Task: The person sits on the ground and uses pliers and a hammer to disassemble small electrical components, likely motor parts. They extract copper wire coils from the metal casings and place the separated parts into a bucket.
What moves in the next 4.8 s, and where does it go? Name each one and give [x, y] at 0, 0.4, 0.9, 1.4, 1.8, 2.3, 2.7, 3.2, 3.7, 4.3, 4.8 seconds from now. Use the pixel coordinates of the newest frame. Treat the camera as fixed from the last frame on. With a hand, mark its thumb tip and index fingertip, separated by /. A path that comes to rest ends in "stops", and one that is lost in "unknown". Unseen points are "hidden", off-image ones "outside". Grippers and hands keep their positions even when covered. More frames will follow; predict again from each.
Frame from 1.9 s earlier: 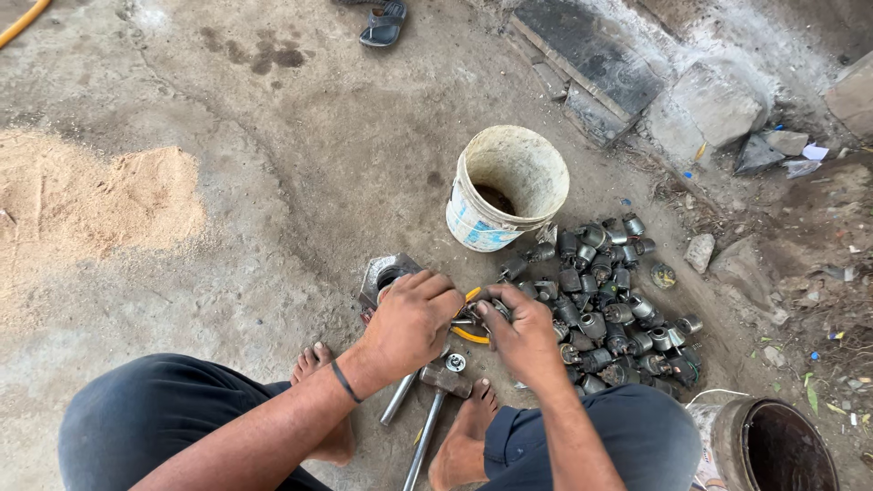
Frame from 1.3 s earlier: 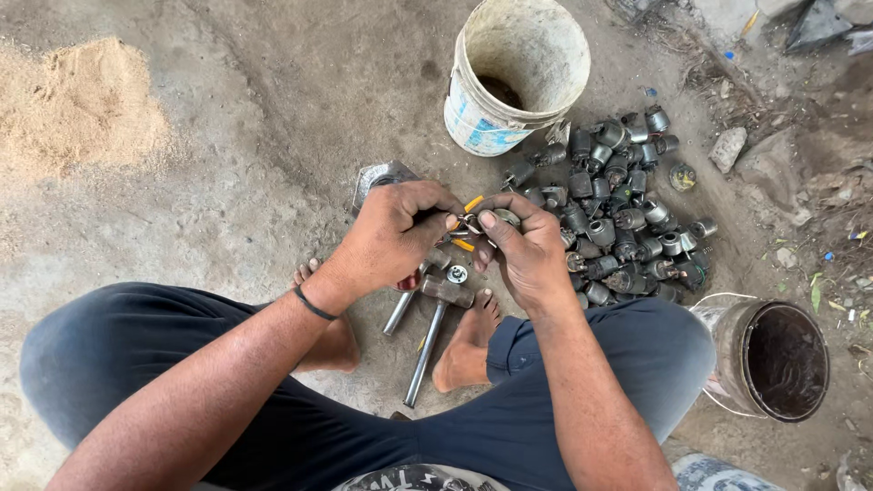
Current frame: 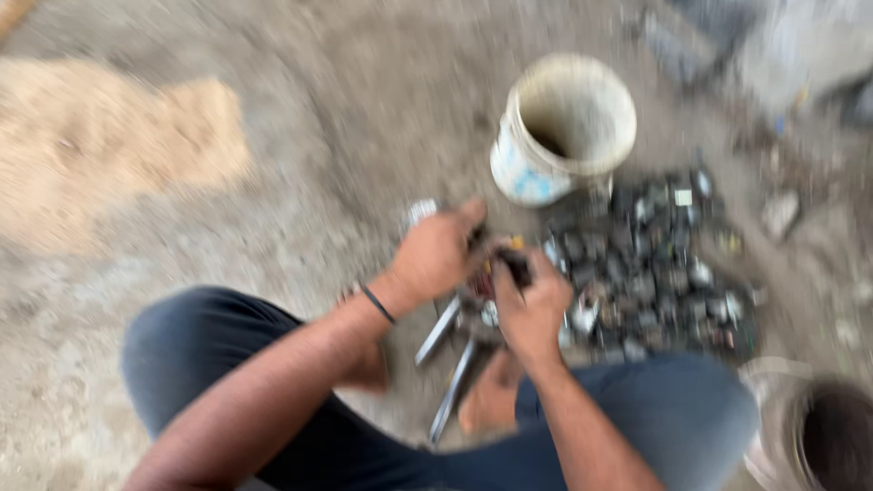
loose tangle of copper wire: hidden hidden hidden hidden hidden hidden hidden hidden [494, 321] [480, 347] [469, 312]
left hand: [502, 245]/[473, 230] [503, 245]/[490, 233] [501, 244]/[484, 242] [502, 231]/[480, 230] [494, 245]/[475, 246] [504, 286]/[500, 265] [496, 212]/[481, 225] [503, 217]/[486, 235] [512, 227]/[462, 237] [516, 263]/[492, 248] [511, 233]/[477, 247]
right hand: [503, 266]/[507, 258] [487, 264]/[485, 267] [503, 257]/[504, 256] [497, 249]/[497, 256] [501, 261]/[502, 253] [536, 242]/[539, 239] [501, 267]/[502, 242] [478, 263]/[492, 247] [488, 265]/[496, 259] [509, 257]/[502, 261] [498, 268]/[500, 264]

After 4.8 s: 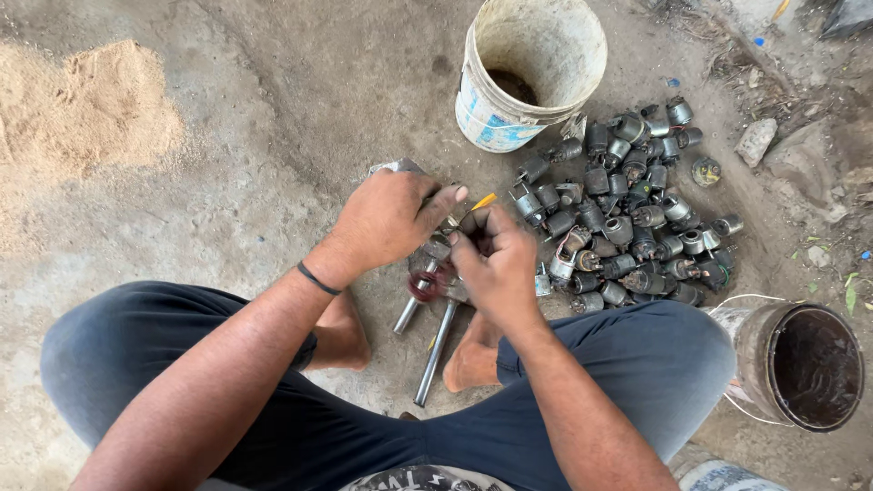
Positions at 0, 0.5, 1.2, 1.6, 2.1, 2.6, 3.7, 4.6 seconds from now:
loose tangle of copper wire: [428, 284] [421, 260] [452, 262] [452, 253] [457, 244] [457, 251] [451, 216] [473, 245]
left hand: [465, 195]/[431, 213] [471, 200]/[423, 213] [457, 243]/[453, 205] [451, 233]/[449, 216] [460, 223]/[446, 193] [458, 223]/[448, 209] [424, 200]/[430, 182] [465, 263]/[480, 188]
right hand: [456, 233]/[459, 228] [450, 237]/[444, 229] [478, 214]/[472, 214] [479, 218]/[462, 217] [486, 210]/[483, 213] [469, 221]/[470, 218] [477, 228]/[490, 237] [556, 221]/[546, 225]

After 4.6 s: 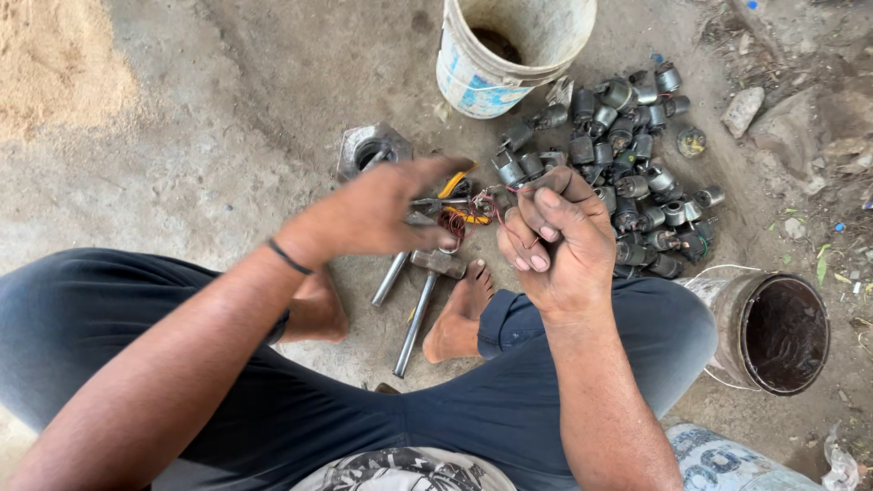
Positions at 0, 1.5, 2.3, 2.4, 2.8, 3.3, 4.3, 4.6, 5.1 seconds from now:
bobbin wound with red copper wire: hidden [399, 220] [483, 180] [486, 176] [478, 171] [515, 136] [524, 144] [527, 133] [485, 160]
loose tangle of copper wire: [461, 218] [267, 99] [394, 139] [413, 132] [392, 116] [369, 99] [374, 110] [365, 133] [348, 172]
left hand: [451, 236]/[469, 156] outside/[116, 7] [245, 75]/outside [229, 84]/outside [435, 193]/[497, 75] [323, 88]/[324, 87] [345, 109]/[336, 107] [411, 181]/[419, 80] [421, 153]/[423, 135]
right hand: [551, 193]/[540, 198] [380, 243]/[394, 181] [465, 197]/[477, 149] [467, 192]/[482, 147] [448, 184]/[463, 124] [490, 160]/[508, 114] [503, 167]/[540, 121] [510, 158]/[544, 114] [474, 187]/[499, 133]

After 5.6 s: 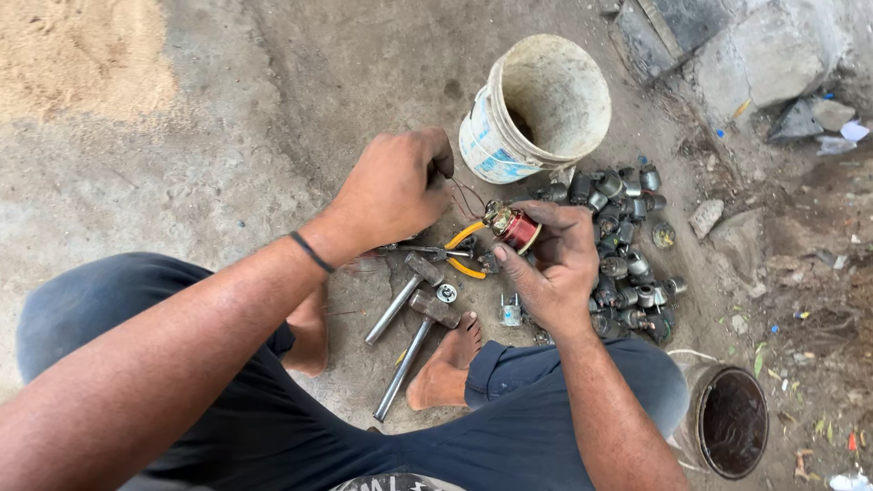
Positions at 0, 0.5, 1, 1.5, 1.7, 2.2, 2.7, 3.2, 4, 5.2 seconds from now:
bobbin wound with red copper wire: [514, 228] [522, 228] [504, 234] [515, 232] [513, 234] [507, 249] [495, 237] [541, 206] [520, 238] [518, 230]
loose tangle of copper wire: [357, 262] [364, 312] [420, 270] [428, 265] [409, 325] [395, 288] [398, 283] [519, 264] [458, 231] hidden
left hand: [439, 186]/[440, 173] [498, 237]/[500, 193] [457, 196]/[444, 183] [462, 219]/[489, 204] [464, 229]/[481, 218] [463, 259]/[466, 247] [459, 237]/[452, 218] [510, 245]/[477, 240] [475, 246]/[486, 229] [476, 259]/[475, 234]
right hand: [498, 252]/[538, 215] [506, 250]/[540, 213] [490, 250]/[526, 223] [503, 255]/[533, 219] [503, 256]/[528, 215] [497, 275]/[517, 228] [490, 260]/[502, 221] [552, 209]/[549, 195] [508, 265]/[530, 223] [529, 240]/[529, 210]

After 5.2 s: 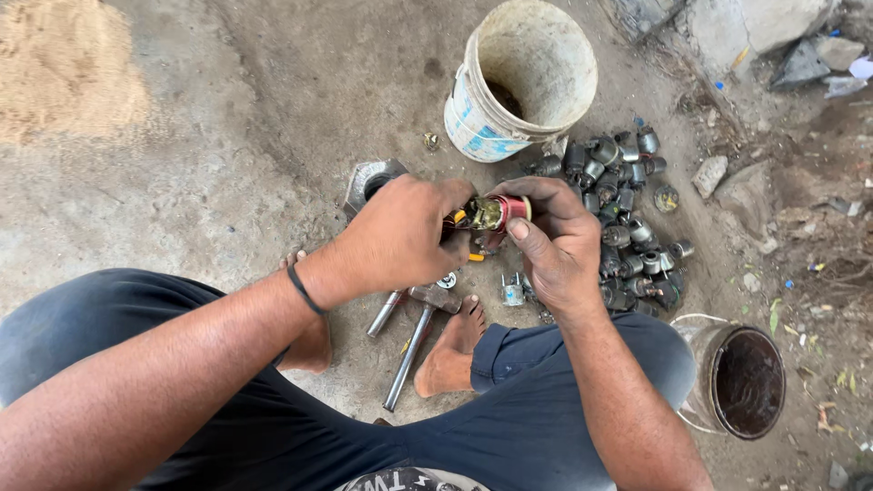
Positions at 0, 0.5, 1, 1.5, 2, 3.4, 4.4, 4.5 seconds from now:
bobbin wound with red copper wire: [502, 213] [502, 208] [495, 209] [488, 204] [487, 208] [470, 227] [325, 186] [333, 185]
loose tangle of copper wire: hidden [444, 222] [366, 288] [388, 281] [408, 274] hidden [193, 208] [225, 215]
left hand: [461, 246]/[458, 220] [457, 247]/[476, 203] [465, 206]/[473, 206] [465, 198]/[474, 188] [444, 196]/[467, 179] [472, 269]/[504, 178] [321, 188]/[326, 182] [323, 189]/[330, 184]
right hand: [514, 222]/[513, 191] [535, 208]/[509, 184] [523, 198]/[497, 181] [469, 220]/[480, 177] [485, 230]/[477, 187] [510, 223]/[492, 171] [434, 243]/[451, 228] [437, 277]/[450, 258]

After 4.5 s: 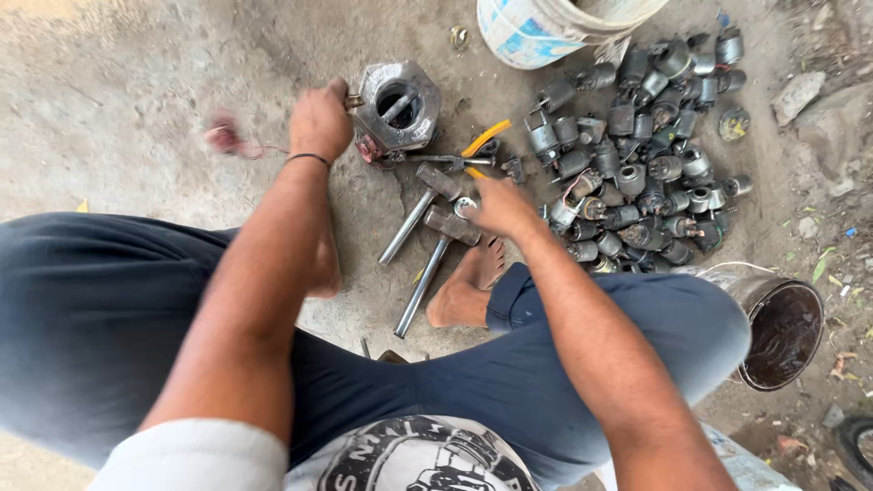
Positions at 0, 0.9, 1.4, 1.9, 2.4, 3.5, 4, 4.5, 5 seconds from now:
bobbin wound with red copper wire: [346, 102] [344, 93] [352, 98] [356, 99] [361, 99] outside [458, 43] [459, 55] [469, 73]
loose tangle of copper wire: [224, 136] [222, 120] [222, 120] [222, 120] [222, 120] hidden [353, 186] [331, 178] [382, 261]
smaller steel-handled hammer: [413, 218] [392, 179] [417, 154] [365, 98] [386, 104] [387, 213] stops
left hand: [335, 107]/[343, 101] [337, 98]/[328, 80] [338, 100]/[325, 80] [346, 105]/[336, 92] [369, 122]/[345, 103] [491, 17]/outside [482, 72]/[468, 40] [478, 65]/[448, 35] [492, 49]/[449, 41]
right hand: [463, 212]/[477, 191] [380, 204]/[406, 207] [409, 174]/[413, 194] [372, 124]/[376, 144] [386, 124]/[388, 146] [480, 32]/[485, 29] [470, 91]/[472, 96] [465, 95]/[463, 88] [492, 100]/[494, 94]

